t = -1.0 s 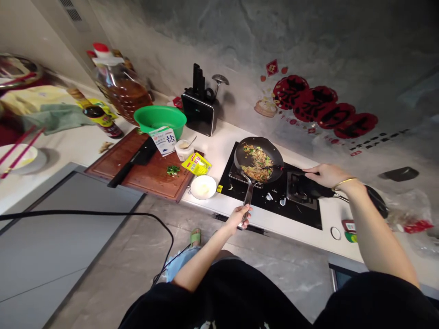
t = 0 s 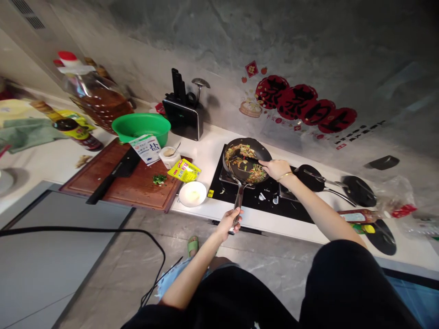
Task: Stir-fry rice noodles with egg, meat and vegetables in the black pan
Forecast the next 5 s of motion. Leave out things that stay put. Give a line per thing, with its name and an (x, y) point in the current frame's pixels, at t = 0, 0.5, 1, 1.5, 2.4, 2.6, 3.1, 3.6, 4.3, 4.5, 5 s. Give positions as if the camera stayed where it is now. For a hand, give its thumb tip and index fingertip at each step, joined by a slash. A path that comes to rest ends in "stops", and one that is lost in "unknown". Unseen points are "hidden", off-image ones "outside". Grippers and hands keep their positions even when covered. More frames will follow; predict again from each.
black spatula: (250, 159) (278, 171) (259, 165) (266, 157) (264, 164) (276, 176) (269, 162) (264, 156) (267, 161) stops
right hand: (264, 168)/(261, 162) (298, 171)/(293, 168) (272, 172)/(269, 167) (273, 168)/(271, 161) (272, 169)/(269, 165) (290, 180)/(284, 177) (280, 166)/(277, 163) (272, 164)/(269, 160) (278, 168)/(276, 164) (277, 169)/(275, 165) (282, 169)/(278, 165)

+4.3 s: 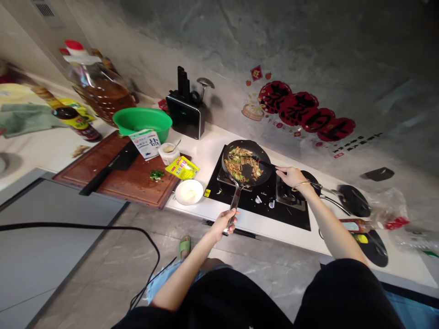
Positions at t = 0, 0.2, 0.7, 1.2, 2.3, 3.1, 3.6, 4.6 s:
black frying pan: (247, 164) (247, 163) (247, 164) (246, 163) (246, 162) (243, 165) (195, 188) hidden
black spatula: (265, 164) (264, 165) (265, 166) (262, 160) (280, 170) (262, 178) hidden hidden
left hand: (236, 208)/(238, 214) (236, 208)/(238, 214) (236, 208)/(239, 214) (236, 208)/(238, 214) (236, 208)/(238, 214) (235, 206)/(237, 213) (73, 216)/(87, 213) outside
right hand: (276, 171)/(274, 168) (275, 172)/(273, 168) (280, 173)/(276, 169) (270, 167)/(267, 162) (299, 173)/(294, 170) (269, 195)/(270, 187) (116, 243)/(115, 227) outside

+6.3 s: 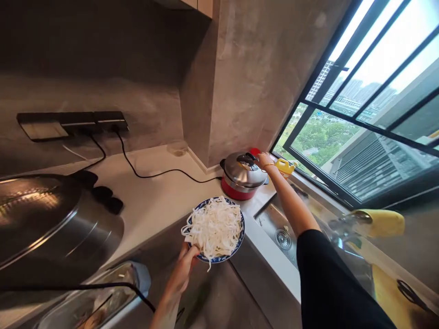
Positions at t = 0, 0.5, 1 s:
blue and white patterned plate: (216, 231) (212, 210) (225, 212)
pile of white rice noodles: (215, 228) (212, 210) (224, 213)
left hand: (200, 246)/(199, 231) (195, 216)/(195, 207) (209, 215)/(210, 205)

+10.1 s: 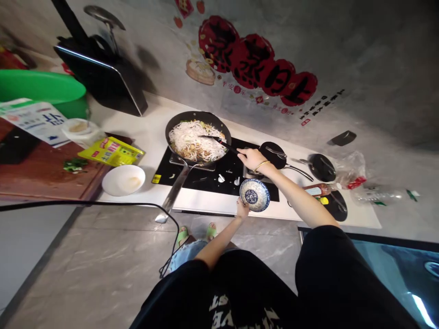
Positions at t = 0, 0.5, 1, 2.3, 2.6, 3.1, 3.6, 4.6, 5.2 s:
black spatula: (225, 144) (224, 134) (220, 157) (203, 137) (227, 139) (214, 136) (223, 136) (218, 155) (232, 137)
blue and white patterned plate: (254, 196) (254, 188) stops
left hand: (249, 202)/(243, 196) (251, 200)/(244, 194) (171, 186)/(174, 192) stops
right hand: (240, 154)/(237, 149) (236, 144)/(236, 145) (239, 158)/(237, 155) (220, 150)/(219, 143) (245, 143)/(244, 141) (232, 144)/(233, 141) (242, 146)/(240, 140) (239, 161)/(236, 156) (250, 135)/(252, 140)

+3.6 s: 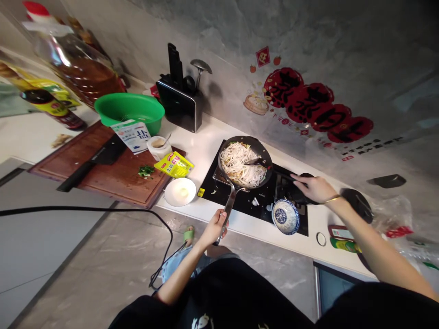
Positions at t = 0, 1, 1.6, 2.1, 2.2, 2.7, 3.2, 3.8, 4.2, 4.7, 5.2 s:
black spatula: (274, 169) (268, 186) (282, 171) (278, 178) (276, 181) (260, 165) (277, 164) (261, 173) (261, 173) (275, 163) (259, 170)
right hand: (295, 184)/(291, 177) (292, 199)/(286, 191) (305, 176)/(302, 177) (298, 169)/(300, 176) (293, 178)/(293, 187) (278, 167)/(276, 175) (294, 169)/(298, 174) (275, 176)/(272, 183) (273, 171)/(274, 180) (286, 171)/(291, 171) (275, 185)/(273, 177)

